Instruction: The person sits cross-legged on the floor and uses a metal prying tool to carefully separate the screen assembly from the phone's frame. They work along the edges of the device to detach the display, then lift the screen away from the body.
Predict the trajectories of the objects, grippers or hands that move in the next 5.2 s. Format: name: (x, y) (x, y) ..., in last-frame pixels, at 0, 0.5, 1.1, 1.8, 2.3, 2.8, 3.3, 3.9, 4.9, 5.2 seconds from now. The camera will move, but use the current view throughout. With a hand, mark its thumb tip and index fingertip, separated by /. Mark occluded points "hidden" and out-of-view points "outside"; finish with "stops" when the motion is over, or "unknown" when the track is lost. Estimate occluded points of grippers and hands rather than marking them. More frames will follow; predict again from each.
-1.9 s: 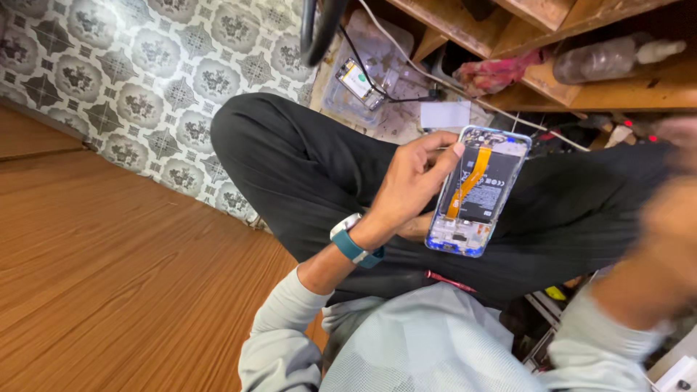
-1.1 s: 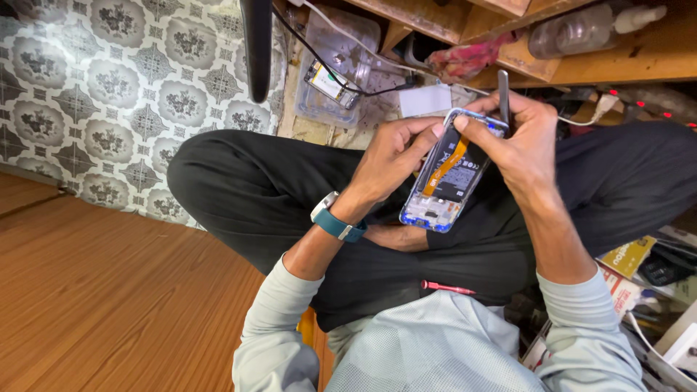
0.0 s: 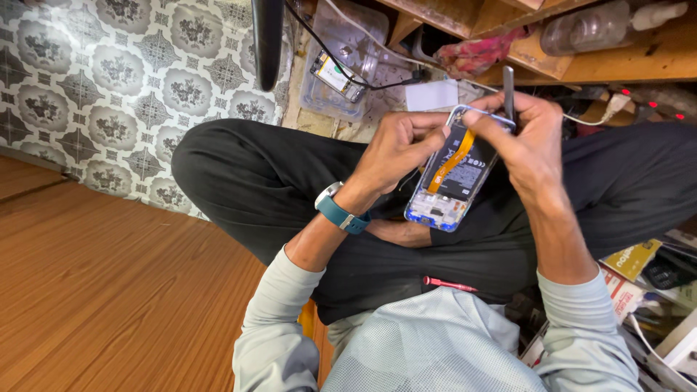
opened smartphone with orange flex cable: (458, 169) (454, 163) (445, 170) (462, 134) (464, 125) (472, 122) (470, 155) (467, 139) stops
flat metal prying tool: (509, 99) (508, 106) (502, 115) (505, 92) (514, 92) (530, 83) (546, 83) (516, 83) stops
left hand: (447, 135)/(459, 123) (447, 132)/(456, 115) (445, 138)/(454, 125) (433, 107)/(443, 89) (433, 109)/(445, 81) (440, 123)/(442, 69) (449, 142)/(463, 100) (433, 112)/(452, 95) (432, 113)/(448, 97) (434, 123)/(449, 97)
right hand: (472, 118)/(471, 112) (469, 119)/(476, 112) (466, 121)/(469, 118) (460, 118)/(466, 95) (485, 106)/(489, 89) (494, 103)/(490, 90) (503, 112)/(525, 76) (461, 116)/(481, 87) (466, 110)/(480, 75) (465, 111)/(481, 74)

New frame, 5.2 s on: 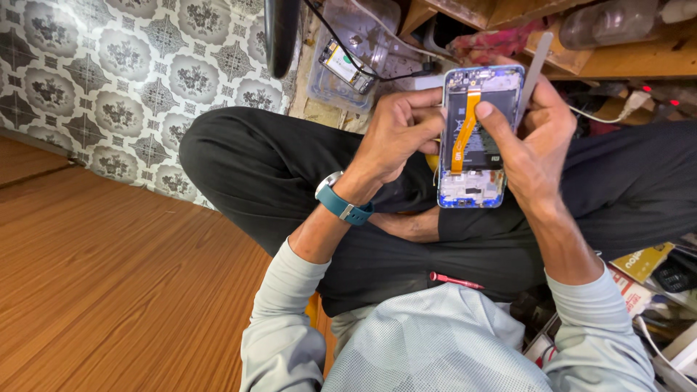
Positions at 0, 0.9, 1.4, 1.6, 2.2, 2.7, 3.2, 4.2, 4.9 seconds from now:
opened smartphone with orange flex cable: (479, 137) (484, 138) (480, 137) (480, 136) (527, 102) (517, 114) (469, 87) (468, 73) (473, 74)
flat metal prying tool: (533, 79) (537, 77) (535, 78) (532, 80) (624, 138) (649, 77) (568, 139) (532, 138) (533, 134)
left hand: (447, 117)/(464, 90) (453, 137)/(465, 89) (449, 121)/(465, 96) (447, 107)/(460, 84) (435, 105)/(445, 68) (465, 179)/(471, 119) (479, 160)/(448, 81) (476, 152)/(446, 66) (474, 153)/(443, 64)
right hand: (481, 106)/(499, 68) (487, 103)/(502, 66) (483, 104)/(500, 69) (485, 109)/(497, 70) (551, 143)/(575, 128) (566, 97)/(579, 86) (530, 137)/(536, 122) (486, 148)/(490, 134) (487, 148)/(491, 135)

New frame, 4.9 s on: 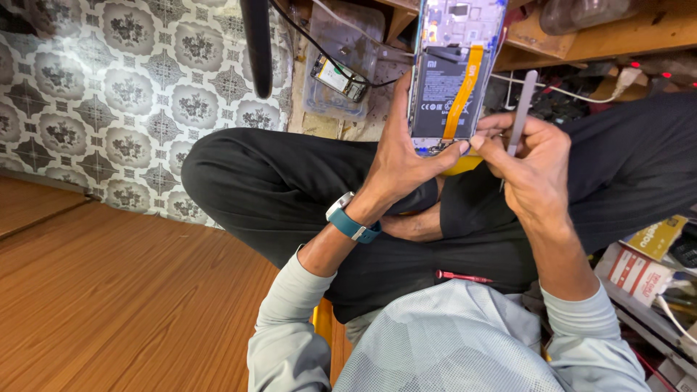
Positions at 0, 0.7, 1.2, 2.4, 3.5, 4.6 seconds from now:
opened smartphone with orange flex cable: (453, 71) (454, 76) (463, 82) (462, 82) (454, 77) (452, 72)
flat metal prying tool: (519, 122) (497, 120) (510, 110) (503, 120) stops
left hand: (464, 147)/(422, 65) (458, 153)/(434, 69) (460, 156)/(440, 71) (459, 155)/(435, 71) (460, 154)/(430, 68) (460, 150)/(425, 64)

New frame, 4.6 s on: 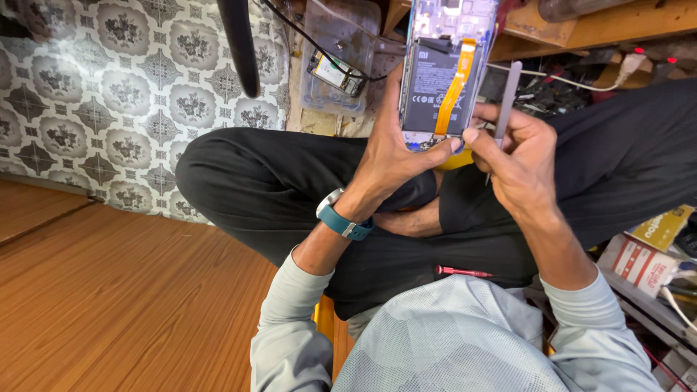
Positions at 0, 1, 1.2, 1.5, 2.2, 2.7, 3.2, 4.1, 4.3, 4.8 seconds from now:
opened smartphone with orange flex cable: (448, 65) (454, 71) (459, 72) (458, 73) (462, 75) (463, 81) (458, 80) (462, 78) (466, 79) (457, 76)
flat metal prying tool: (505, 111) (503, 112) (500, 113) (500, 113) (503, 109) (509, 109) (511, 108) (522, 111) (530, 110) (520, 113)
left hand: (458, 145)/(420, 58) (457, 147)/(423, 60) (456, 149)/(427, 62) (458, 148)/(432, 60) (457, 151)/(434, 65) (459, 158)/(439, 68) (460, 156)/(438, 70) (462, 158)/(438, 69) (467, 160)/(438, 73) (462, 157)/(430, 67)
right hand: (470, 135)/(468, 112) (467, 139)/(467, 123) (466, 138)/(469, 130) (468, 136)/(470, 130) (472, 129)/(472, 126) (483, 122)/(480, 127) (479, 127)/(477, 126) (482, 126)/(480, 124) (488, 121)/(484, 128) (489, 127)/(479, 118)

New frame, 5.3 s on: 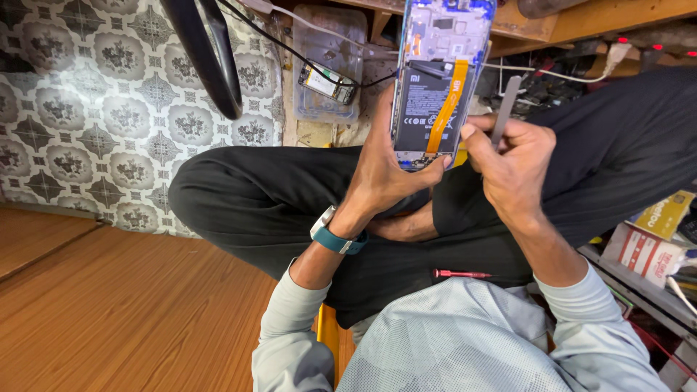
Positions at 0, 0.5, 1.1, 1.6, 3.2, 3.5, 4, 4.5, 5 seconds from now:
opened smartphone with orange flex cable: (440, 84) (432, 78) (424, 69) (405, 69) (432, 232) (432, 223) (431, 210) (433, 202) (425, 204)
flat metal prying tool: (503, 114) (502, 106) (488, 117) (490, 121) hidden hidden hidden hidden hidden
small black phone component: hidden hidden hidden hidden hidden hidden hidden (493, 116) (497, 143)
left hand: (447, 162)/(408, 77) (445, 159)/(408, 74) (433, 142)/(393, 71) (416, 133)/(387, 80) (398, 183)/(439, 171) (397, 173)/(441, 164) (395, 162)/(431, 163) (384, 165)/(418, 151) (379, 163)/(414, 149)
right hand: (467, 126)/(463, 124) (478, 125)/(463, 122) (455, 142)/(455, 128) (453, 148)/(459, 127) outside outside unknown

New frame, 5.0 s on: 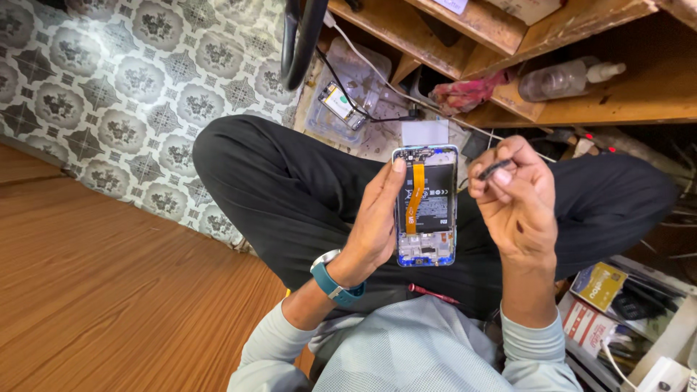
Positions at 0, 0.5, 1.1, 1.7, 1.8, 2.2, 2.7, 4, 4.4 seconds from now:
small black phone component: (495, 169) (493, 147) (487, 148) (475, 160) (475, 163) (476, 163) (485, 166) (448, 171) (443, 173)
left hand: (396, 161)/(426, 159) (395, 159)/(427, 158) (394, 157)/(426, 157) (396, 159)/(427, 156) (396, 159)/(426, 156) (397, 159)/(428, 156) (404, 163)/(434, 159) (430, 179)/(435, 175) (426, 176)/(430, 179)
right hand: (496, 170)/(500, 155) (508, 152)/(502, 146) (485, 169)/(496, 152) (469, 165)/(497, 147) (470, 166)/(498, 148) (477, 168)/(491, 145) (482, 164)/(492, 157) (459, 174)/(466, 169) (455, 179)/(467, 165)

